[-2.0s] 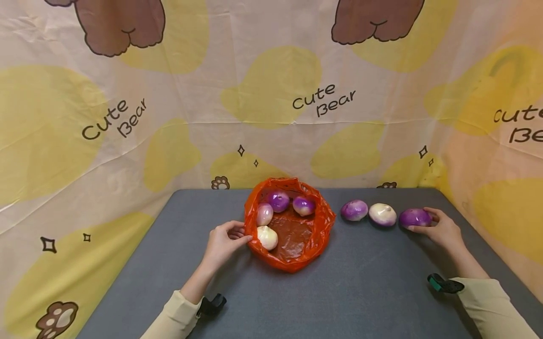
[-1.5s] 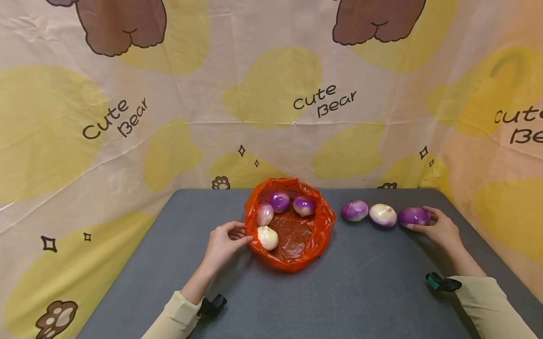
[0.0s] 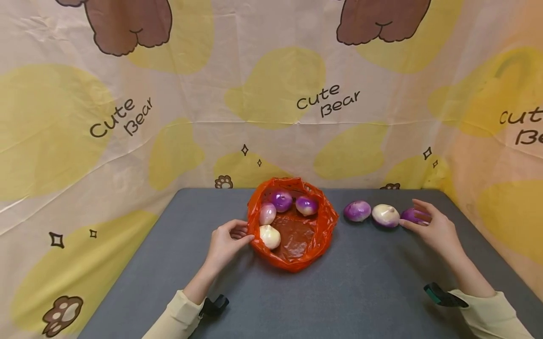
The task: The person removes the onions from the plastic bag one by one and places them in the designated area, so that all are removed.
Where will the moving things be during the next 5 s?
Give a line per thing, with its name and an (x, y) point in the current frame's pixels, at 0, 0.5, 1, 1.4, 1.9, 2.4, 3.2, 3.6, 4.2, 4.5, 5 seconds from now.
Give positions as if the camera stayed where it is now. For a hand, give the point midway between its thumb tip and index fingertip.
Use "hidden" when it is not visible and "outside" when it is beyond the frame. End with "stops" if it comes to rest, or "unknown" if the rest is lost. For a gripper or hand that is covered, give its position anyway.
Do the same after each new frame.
white onion: (270, 236) (270, 236) (270, 236) (270, 236) (270, 236) (270, 236) (270, 235) (270, 236) (276, 233) (284, 228) (296, 226)
right hand: (404, 210) (369, 207) (334, 205) (315, 204) (291, 210) (273, 224) (266, 235) (266, 237) (275, 232) (282, 228) (296, 225)

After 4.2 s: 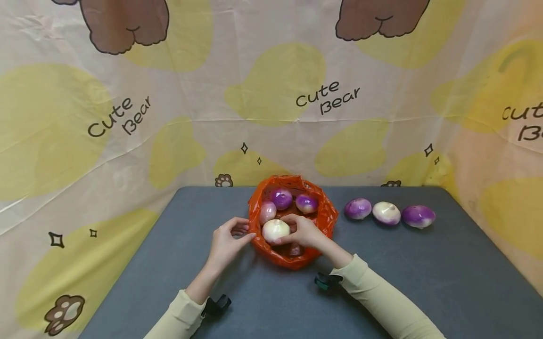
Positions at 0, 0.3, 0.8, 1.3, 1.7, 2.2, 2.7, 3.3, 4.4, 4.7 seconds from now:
white onion: (276, 232) (283, 227) (295, 224) (310, 223) (325, 223) (346, 223) (360, 226) (366, 233) stops
right hand: (275, 231) (282, 227) (295, 224) (310, 222) (326, 222) (347, 224) (360, 225) (366, 231) stops

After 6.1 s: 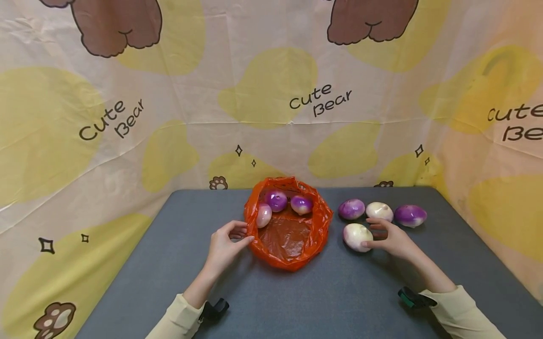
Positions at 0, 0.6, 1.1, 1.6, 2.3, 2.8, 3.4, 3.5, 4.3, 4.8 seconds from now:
right hand: (362, 232) (364, 226) (351, 209) (323, 202) (288, 198) (269, 202) (260, 211) (259, 212) (261, 216) (269, 214)

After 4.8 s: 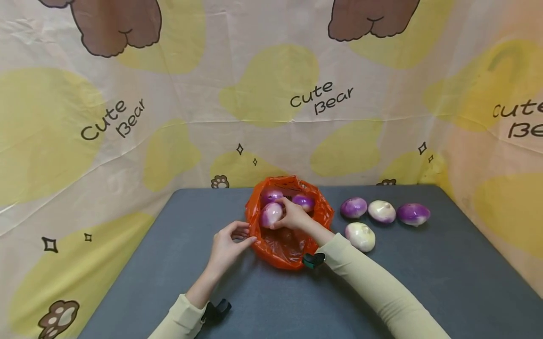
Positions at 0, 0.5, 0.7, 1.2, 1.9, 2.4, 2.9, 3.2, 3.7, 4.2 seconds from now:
pale purple onion: (272, 216) (276, 212) (280, 210) (295, 208) (327, 205) (349, 206) (371, 211) (383, 215) (392, 227) (394, 236)
right hand: (270, 213) (275, 211) (278, 209) (295, 208) (328, 205) (351, 206) (372, 211) (385, 216) (394, 228) (396, 237)

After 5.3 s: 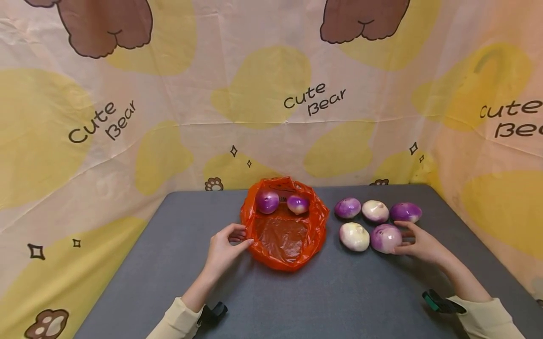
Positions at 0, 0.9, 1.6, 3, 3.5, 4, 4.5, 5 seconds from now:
right hand: (391, 237) (389, 218) (341, 204) (300, 198) (297, 200) stops

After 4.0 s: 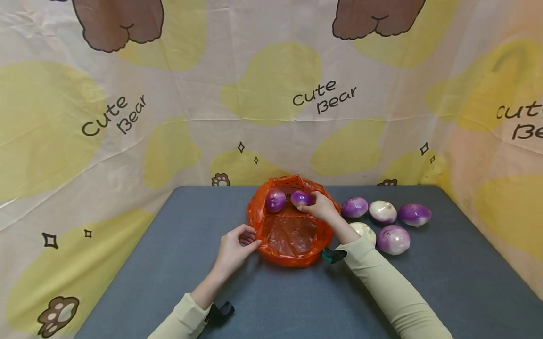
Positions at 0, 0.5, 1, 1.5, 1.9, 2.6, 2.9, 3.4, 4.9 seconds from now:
purple onion: (301, 200) (301, 199) (300, 200) (297, 200) (295, 200) (293, 206) (292, 208) (291, 210) (341, 212)
right hand: (303, 200) (301, 198) (302, 199) (296, 200) (291, 201) (291, 205) (289, 206) (288, 208) (339, 210)

